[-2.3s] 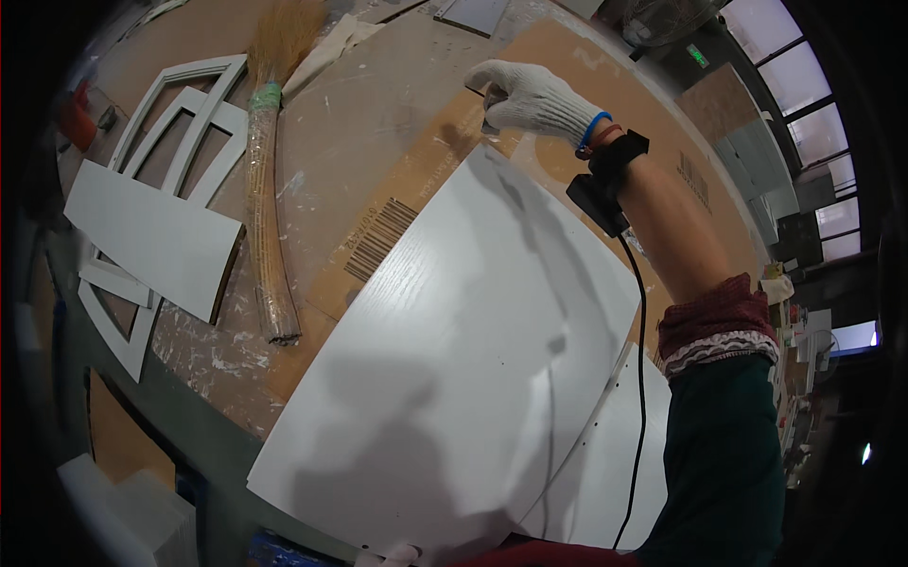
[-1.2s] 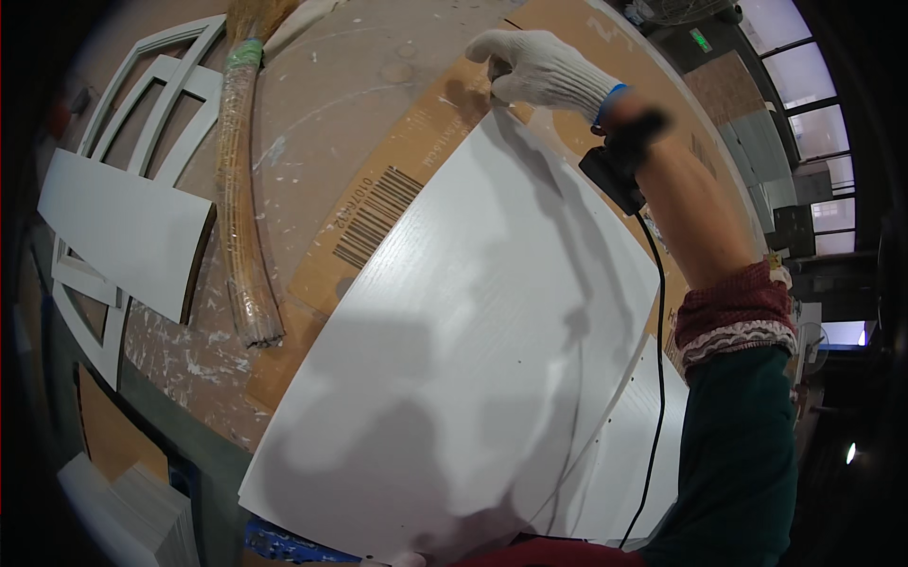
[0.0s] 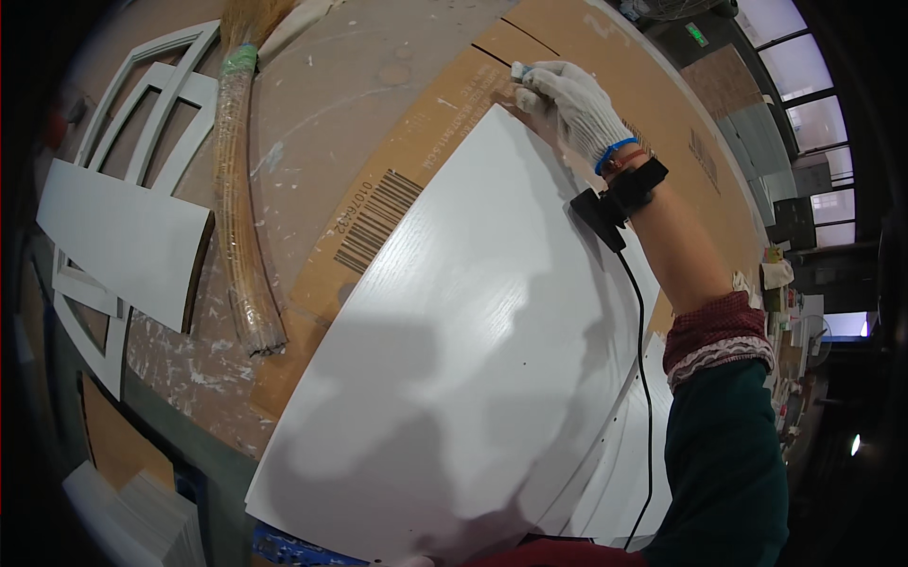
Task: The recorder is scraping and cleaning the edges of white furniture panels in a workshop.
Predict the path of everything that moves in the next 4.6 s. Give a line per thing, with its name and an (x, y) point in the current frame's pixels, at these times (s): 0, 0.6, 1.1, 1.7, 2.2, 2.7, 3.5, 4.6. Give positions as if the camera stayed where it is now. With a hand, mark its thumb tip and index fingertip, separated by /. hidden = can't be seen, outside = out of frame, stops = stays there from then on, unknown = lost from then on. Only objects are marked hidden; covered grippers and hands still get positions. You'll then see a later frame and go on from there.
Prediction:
white wood-grain panel with drilled holes: (629, 456) (629, 456) (629, 456) (629, 456) (629, 456) (629, 456) (615, 432) (643, 445)
small blue sanding block: (519, 71) (482, 61) (449, 81) (491, 73) (568, 99) (744, 302) (688, 470) (698, 454)
left hand: (428, 545)/(430, 546) (427, 546)/(429, 546) (429, 548)/(430, 549) (431, 552)/(432, 552) (423, 554)/(420, 543) (387, 549)/(373, 542) (564, 440)/(532, 431) (567, 442)/(517, 452)
right hand: (517, 85)/(517, 92) (480, 79)/(485, 74) (449, 86)/(469, 67) (506, 69)/(496, 73) (580, 99)/(573, 92) (748, 313)/(742, 290) (688, 475)/(687, 465) (660, 498)/(669, 478)

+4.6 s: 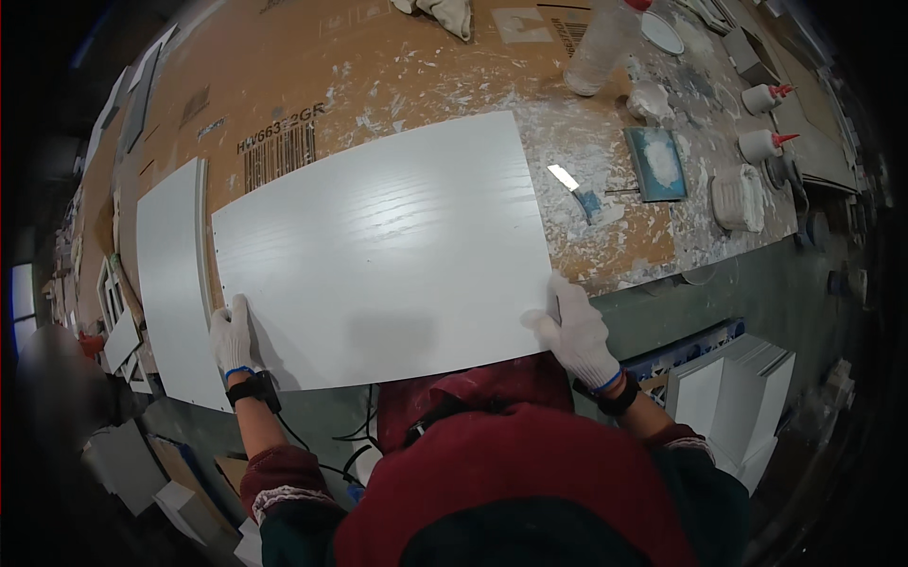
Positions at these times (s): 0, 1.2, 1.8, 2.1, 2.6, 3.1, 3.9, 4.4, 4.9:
white wood-grain panel with drilled holes: (386, 252) (410, 243) stops
small blue sanding block: (589, 206) (548, 104) (527, 102) (507, 104) (508, 104) (541, 96) (557, 98) stops
flat metal scraper blade: (565, 179) (565, 179) (565, 179) (565, 179) (565, 179) (565, 179) (548, 176) (557, 177) (560, 159)
left hand: (237, 297)/(233, 319) (450, 335)/(383, 301) (448, 345)/(379, 304) (456, 341)/(379, 307) (448, 344)/(378, 302) (447, 345)/(378, 303) (418, 274)/(378, 222) (403, 198)/(382, 140) (402, 205)/(381, 143)
right hand: (529, 317)/(552, 274) (552, 106)/(545, 88) (535, 96)/(526, 82) (517, 100)/(508, 89) (515, 99)/(506, 87) (548, 91)/(545, 77) (561, 191)/(567, 184) (560, 189)/(578, 190) (567, 175)/(578, 165)

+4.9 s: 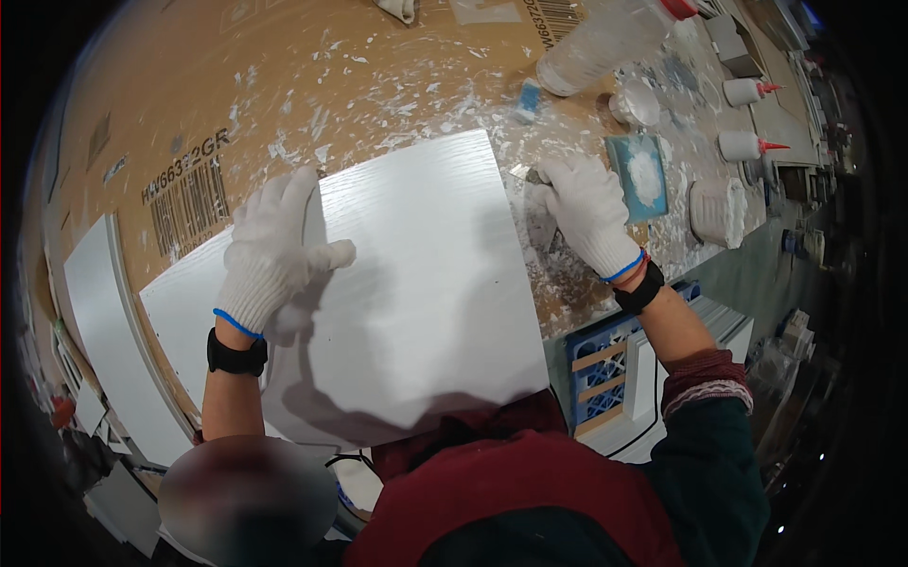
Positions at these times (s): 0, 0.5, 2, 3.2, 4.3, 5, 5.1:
flat metal scraper blade: (528, 174) (528, 173) hidden hidden (525, 133) (462, 196) (463, 225)
left hand: (340, 254)/(303, 173) (349, 248)/(306, 177) (364, 250)/(312, 168) (353, 247)/(310, 167) (343, 246)/(307, 173) (407, 424)/(390, 365) (392, 401)/(390, 364)
right hand: (534, 192)/(548, 180) (542, 189)/(562, 186) (451, 121)/(456, 117) (511, 119)/(517, 113) (542, 150)/(539, 122) (476, 188)/(461, 174) (479, 209)/(467, 201)

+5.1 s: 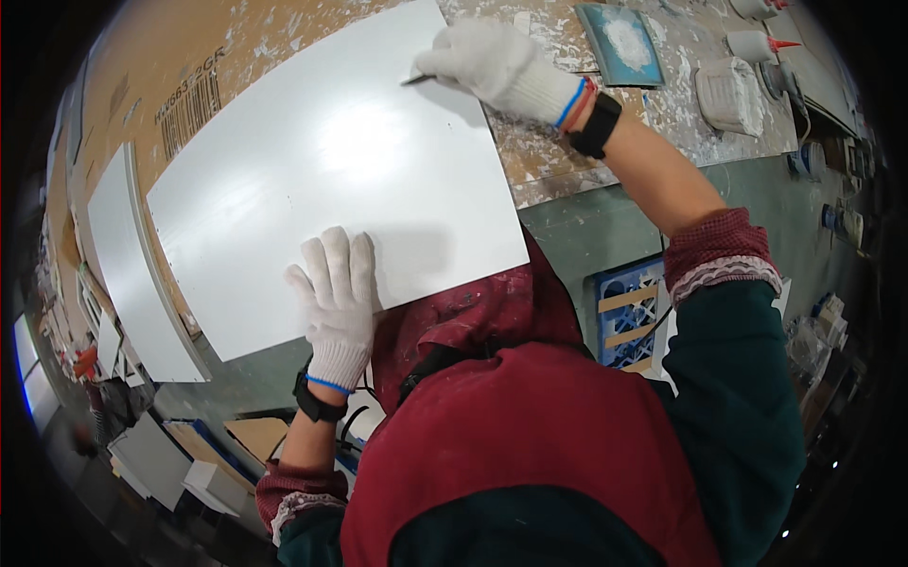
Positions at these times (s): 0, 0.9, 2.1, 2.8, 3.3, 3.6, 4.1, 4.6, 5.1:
flat metal scraper blade: (417, 79) (499, 188) hidden hidden hidden (154, 221) (219, 227) (336, 240) (500, 265)
left hand: (363, 285)/(355, 235) (277, 328)/(280, 321) (281, 329)/(295, 319) (234, 334)/(225, 316) (241, 336)/(233, 307) (239, 335)/(235, 306) (229, 359)/(241, 327) (270, 354)/(290, 323) (290, 297)/(314, 282)
right hand: (440, 71)/(428, 66) (517, 209)/(507, 180) (219, 307)/(211, 307) (373, 6)/outside (196, 140)/(198, 131) (158, 227)/(165, 217) (250, 338)/(246, 345) (387, 299)/(369, 308) (531, 252)/(502, 257)

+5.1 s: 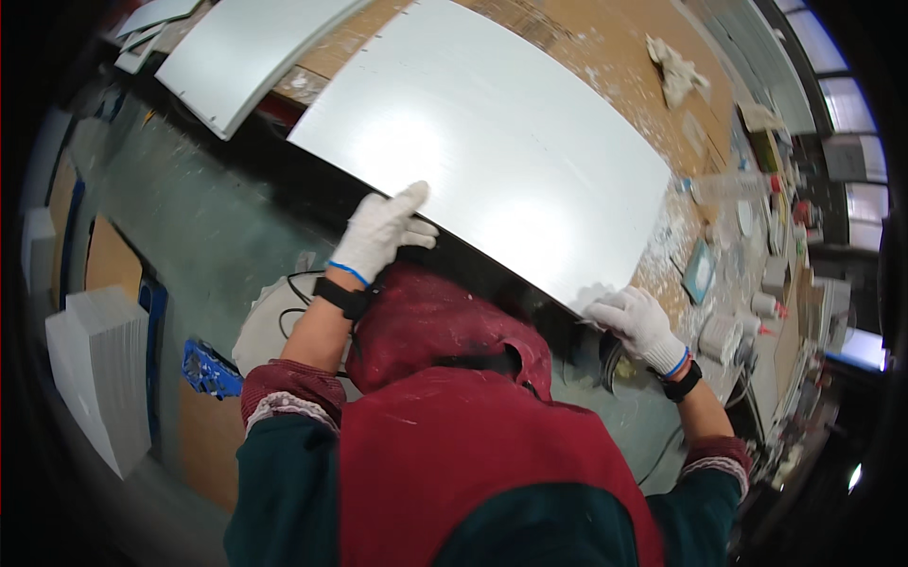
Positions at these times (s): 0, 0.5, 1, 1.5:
flat metal scraper blade: (582, 320) (344, 189) (306, 151) (362, 102)
left hand: (420, 186)/(424, 201) (461, 211)/(465, 220) (469, 219)/(466, 238) (445, 213)/(454, 220)
right hand: (608, 326)/(593, 315) (353, 170)/(349, 174) (322, 131)/(314, 132) (388, 107)/(389, 104)

